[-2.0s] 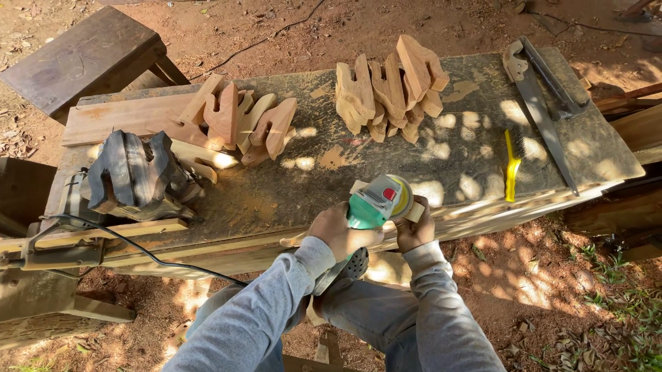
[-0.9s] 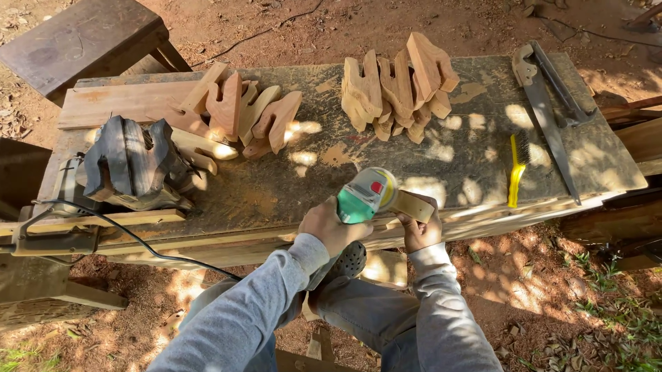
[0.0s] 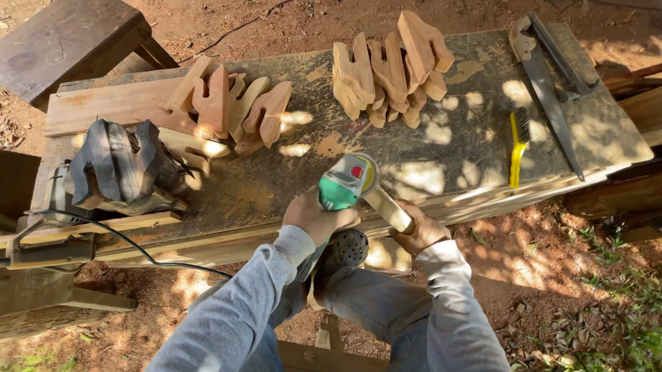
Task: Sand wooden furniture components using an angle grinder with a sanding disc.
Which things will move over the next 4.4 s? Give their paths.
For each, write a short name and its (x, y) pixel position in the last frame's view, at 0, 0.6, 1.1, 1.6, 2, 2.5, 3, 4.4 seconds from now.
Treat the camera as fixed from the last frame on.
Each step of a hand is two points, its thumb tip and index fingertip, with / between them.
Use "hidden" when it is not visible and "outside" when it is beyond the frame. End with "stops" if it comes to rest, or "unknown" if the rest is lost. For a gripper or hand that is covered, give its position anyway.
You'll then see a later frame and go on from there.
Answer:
green angle grinder: (336, 194) (353, 212) (349, 207) (351, 214) (362, 221) (346, 203) (344, 198) (343, 195)
left hand: (360, 209)/(336, 202) (374, 234)/(349, 216) (364, 221)/(343, 211) (366, 234)/(342, 219) (371, 244)/(349, 227) (365, 225)/(341, 213) (353, 218)/(326, 201) (351, 214)/(323, 200)
right hand: (390, 231)/(395, 202) (389, 227)/(399, 209) (389, 227)/(399, 207) (388, 230)/(398, 211) (386, 231)/(397, 219) (385, 229)/(398, 214) (385, 231)/(398, 213) (385, 233)/(396, 225)

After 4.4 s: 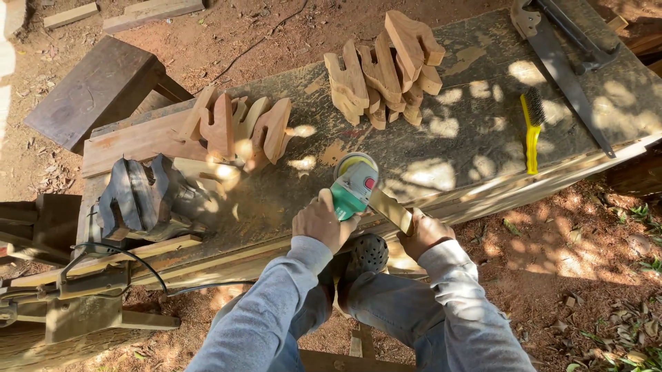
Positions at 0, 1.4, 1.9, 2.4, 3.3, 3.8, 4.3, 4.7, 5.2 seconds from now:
left hand: (357, 220)/(330, 209) (362, 217)/(336, 202) (365, 232)/(347, 221) (353, 225)/(330, 214) (351, 220)/(327, 211) (359, 221)/(332, 209) (364, 219)/(344, 210) (356, 208)/(342, 208) (359, 207)/(349, 207)
right hand: (401, 233)/(412, 224) (400, 234)/(409, 215) (399, 233)/(412, 214) stops

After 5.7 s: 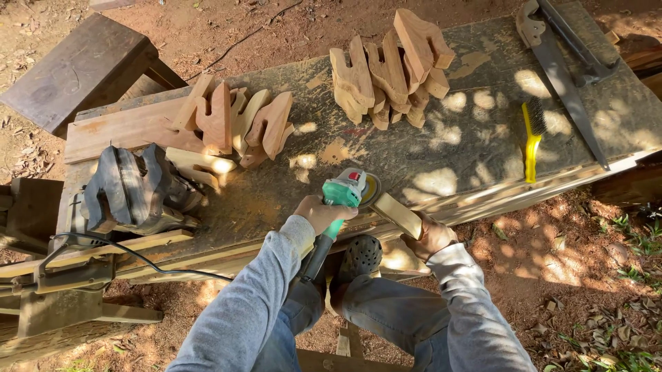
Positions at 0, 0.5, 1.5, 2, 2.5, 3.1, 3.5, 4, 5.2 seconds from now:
green angle grinder: (338, 196) (351, 199) (339, 195) (352, 203) (338, 195) (319, 184) (313, 213) (315, 220) (337, 228)
light notched wooden piece: (397, 215) (399, 215) (399, 215) (401, 216) (400, 212) (393, 211) (424, 169) (403, 170) (403, 171)
left hand: (361, 208)/(345, 209) (367, 224)/(346, 210) (363, 210)/(350, 210) (367, 226)/(342, 210) (359, 210)/(346, 210) (342, 198)/(328, 198) (344, 233)/(323, 223) (339, 240)/(322, 225) (357, 256)/(335, 237)
right hand: (400, 236)/(405, 217) (403, 235)/(410, 213) (402, 236)/(409, 216) (401, 238)/(412, 214) (400, 233)/(408, 214) (399, 218)/(403, 215) (394, 198)/(421, 165) (379, 199)/(400, 161) (381, 188)/(411, 155)

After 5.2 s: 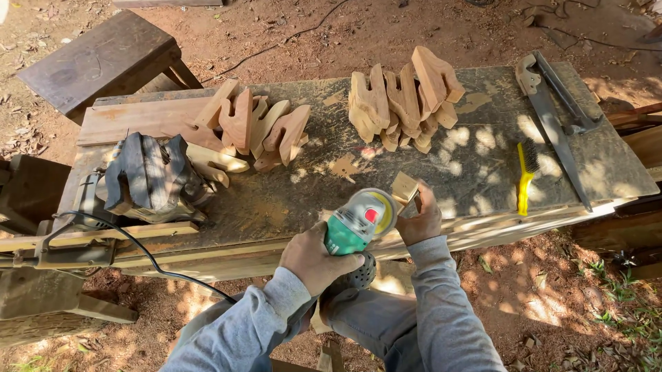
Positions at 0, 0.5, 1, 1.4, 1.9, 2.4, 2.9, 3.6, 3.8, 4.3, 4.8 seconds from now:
left hand: (362, 263)/(340, 245) (359, 264)/(338, 243) (364, 255)/(341, 236) (363, 257)/(343, 238) (366, 264)/(346, 246) (365, 272)/(351, 254) (358, 267)/(342, 250) (358, 261)/(340, 243) (362, 270)/(344, 251) (366, 259)/(343, 242) (361, 254)/(340, 239)
right hand: (382, 207)/(412, 180) (392, 199)/(415, 176) (390, 203)/(414, 176) (390, 202)/(412, 181) (389, 204)/(407, 185) (396, 203)/(401, 189) (398, 204)/(400, 189) (390, 203)/(411, 184) stops

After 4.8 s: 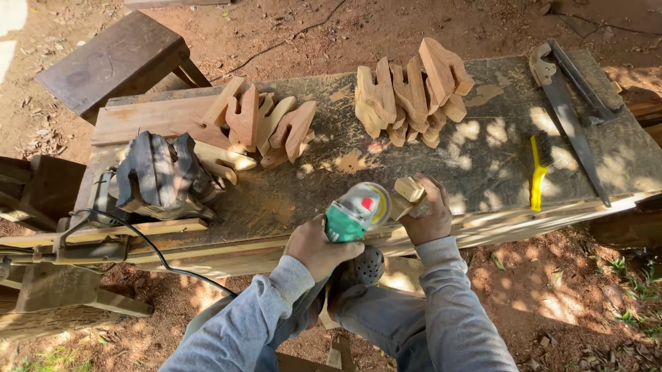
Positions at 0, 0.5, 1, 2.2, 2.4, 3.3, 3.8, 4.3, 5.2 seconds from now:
right hand: (396, 197)/(416, 176) (398, 198)/(416, 173) (398, 206)/(419, 178) (400, 200)/(427, 177) (401, 192)/(426, 174) (400, 202)/(432, 177) (402, 197)/(423, 173) (393, 214)/(411, 192) (384, 219)/(406, 187)

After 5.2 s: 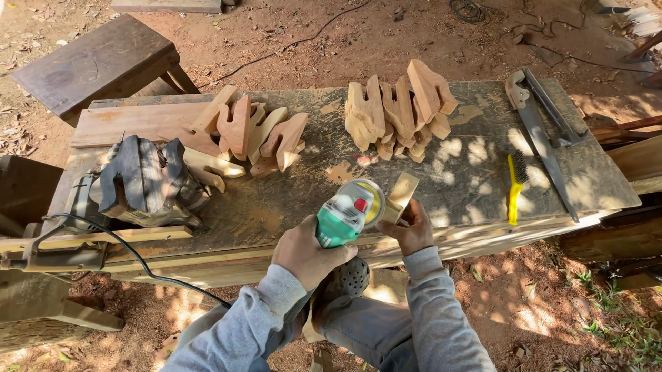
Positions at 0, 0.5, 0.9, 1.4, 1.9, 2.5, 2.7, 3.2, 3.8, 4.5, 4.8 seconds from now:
green angle grinder: (335, 227) (342, 231) (315, 210) (311, 205) (347, 215) (361, 227) (365, 231) (365, 219) (367, 227) (367, 226) (363, 217)
light notched wooden piece: (398, 199) (398, 197) (393, 199) (394, 220) (395, 239) (395, 248) (395, 249) (391, 247) (387, 250) (381, 253) (379, 252)
left hand: (353, 251)/(331, 237) (361, 254)/(335, 240) (341, 235)/(317, 225) (334, 226)/(313, 218) (353, 237)/(334, 223) (363, 243)/(345, 228) (363, 247)/(349, 232) (363, 237)/(346, 221) (363, 241)/(350, 226) (366, 243)/(351, 230) (373, 237)/(353, 224)
right hand: (372, 228)/(394, 197) (371, 226)/(396, 194) (371, 233)/(392, 198) (392, 220)/(393, 213) (395, 256)/(399, 245) (387, 264)/(394, 245) (387, 263)/(393, 247) (380, 261)/(389, 248) (376, 264)/(385, 248) (369, 265)/(380, 251) (368, 265)/(380, 250)

